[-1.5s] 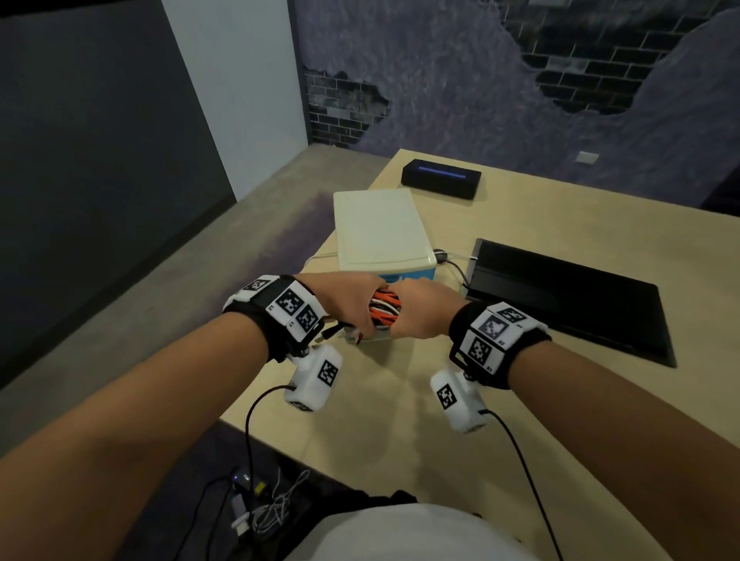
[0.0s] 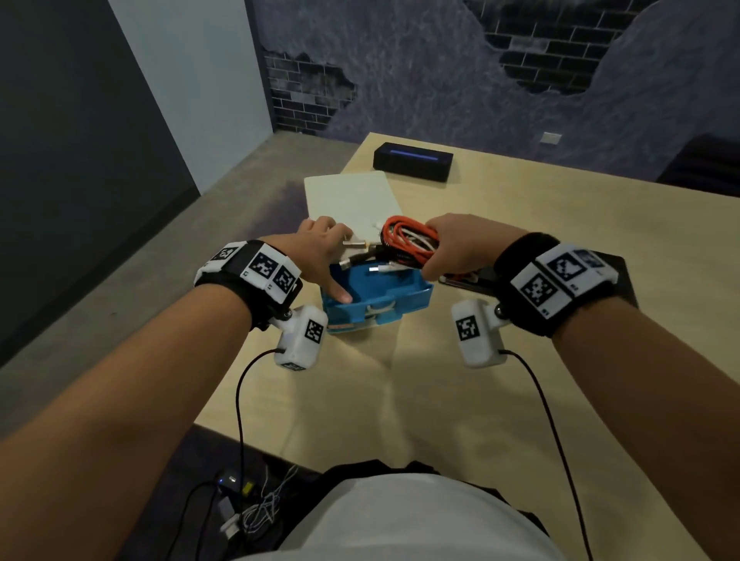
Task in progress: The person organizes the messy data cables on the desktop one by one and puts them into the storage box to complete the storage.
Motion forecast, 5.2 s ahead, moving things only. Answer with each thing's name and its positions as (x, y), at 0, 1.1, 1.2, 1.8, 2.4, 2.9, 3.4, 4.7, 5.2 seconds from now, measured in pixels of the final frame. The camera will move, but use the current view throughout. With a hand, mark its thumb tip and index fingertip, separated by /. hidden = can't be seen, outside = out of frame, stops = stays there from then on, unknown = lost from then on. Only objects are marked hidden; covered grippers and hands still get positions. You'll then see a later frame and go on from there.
bundle of orange, black and white cables: (406, 241) (389, 255) (388, 253) (361, 271) (364, 284) (353, 285) (356, 285) (369, 283) (372, 283)
left hand: (347, 300)/(347, 236) (348, 310)/(348, 234) (346, 311)/(348, 234) (337, 270)/(347, 236) (352, 274)/(352, 262) (352, 275)/(356, 258) (349, 274)/(345, 241) (354, 271)/(351, 237) (354, 329)/(353, 240)
right hand: (419, 276)/(419, 253) (418, 277)/(429, 269) (417, 276)/(429, 266) (364, 288)/(395, 284) (350, 301)/(353, 250) (352, 301)/(361, 286) (356, 302)/(370, 295) (378, 291)/(366, 272) (389, 324)/(373, 251)

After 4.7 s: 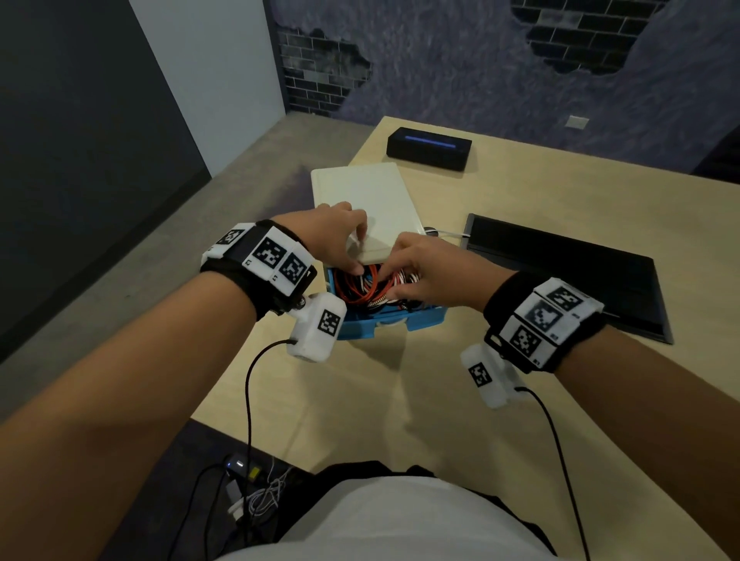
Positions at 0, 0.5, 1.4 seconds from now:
blue plastic storage box drawer: (384, 308) (383, 305) (377, 278)
left hand: (362, 274)/(360, 236) (360, 335)/(362, 239) (347, 277)/(355, 242)
right hand: (387, 298)/(374, 277) (397, 332)/(383, 252) (387, 264)/(382, 242)

